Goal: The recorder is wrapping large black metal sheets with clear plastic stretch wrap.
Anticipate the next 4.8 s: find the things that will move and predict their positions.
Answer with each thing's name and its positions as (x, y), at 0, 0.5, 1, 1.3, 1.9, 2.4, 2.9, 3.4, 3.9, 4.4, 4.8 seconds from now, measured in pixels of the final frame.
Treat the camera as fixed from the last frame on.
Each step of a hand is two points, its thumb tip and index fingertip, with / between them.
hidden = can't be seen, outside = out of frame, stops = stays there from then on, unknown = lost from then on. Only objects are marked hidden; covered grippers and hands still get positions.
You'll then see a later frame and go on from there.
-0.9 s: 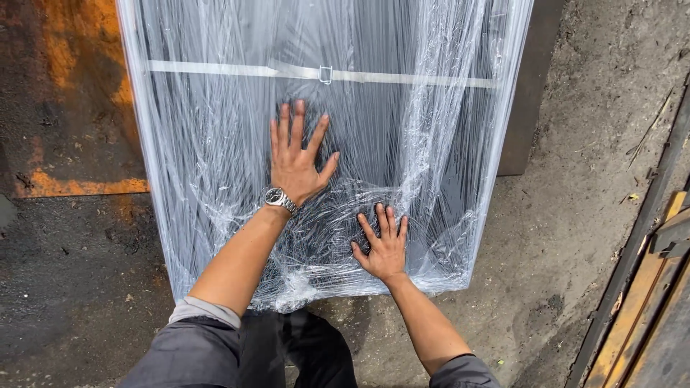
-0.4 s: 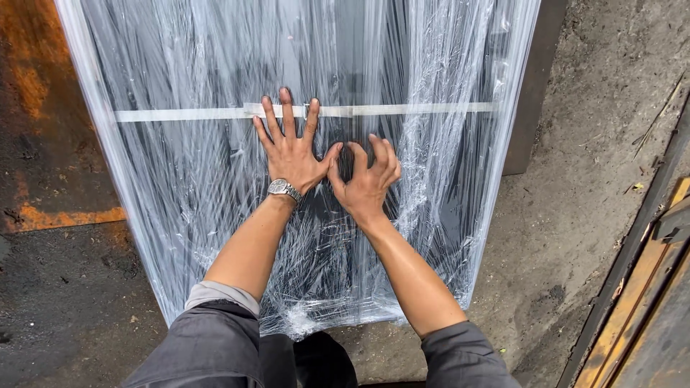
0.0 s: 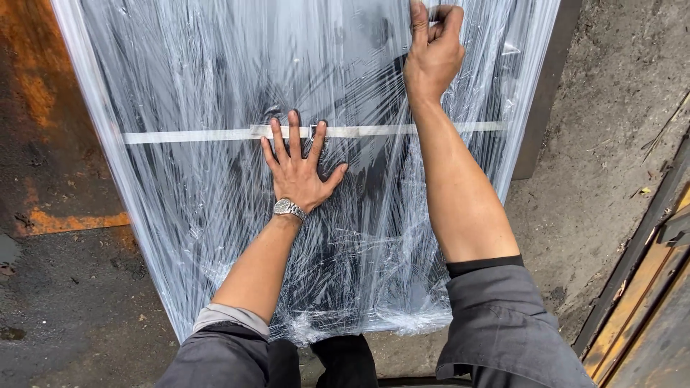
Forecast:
left hand: (346, 167)/(323, 122) (320, 128)/(304, 94) (288, 17)/outside (284, 21)/outside (216, 113)/(188, 76) (213, 131)/(187, 95) (423, 312)/(408, 286) (461, 295)/(436, 279) (464, 239)/(438, 245) outside outside
right hand: (412, 4)/(430, 16) (410, 22)/outside outside outside outside (316, 127)/(340, 89) (425, 366)/(427, 346) (612, 298)/(610, 295) (655, 172)/(645, 179) outside outside

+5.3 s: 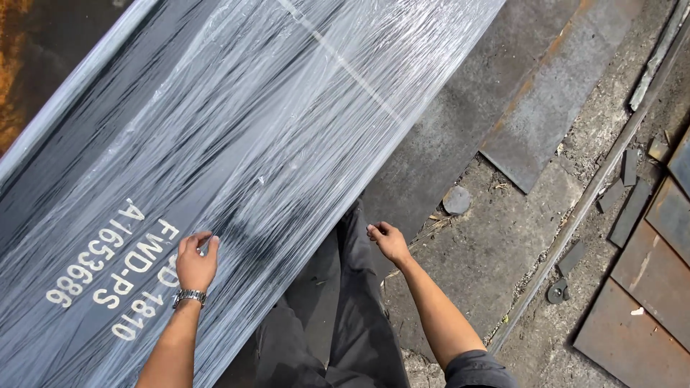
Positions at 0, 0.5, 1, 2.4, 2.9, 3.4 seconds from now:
left hand: (216, 242)/(208, 237) (294, 61)/(288, 61) outside outside unknown
right hand: (369, 227)/(369, 230) (399, 84)/(398, 92) outside/(413, 5) outside outside outside/(359, 11)

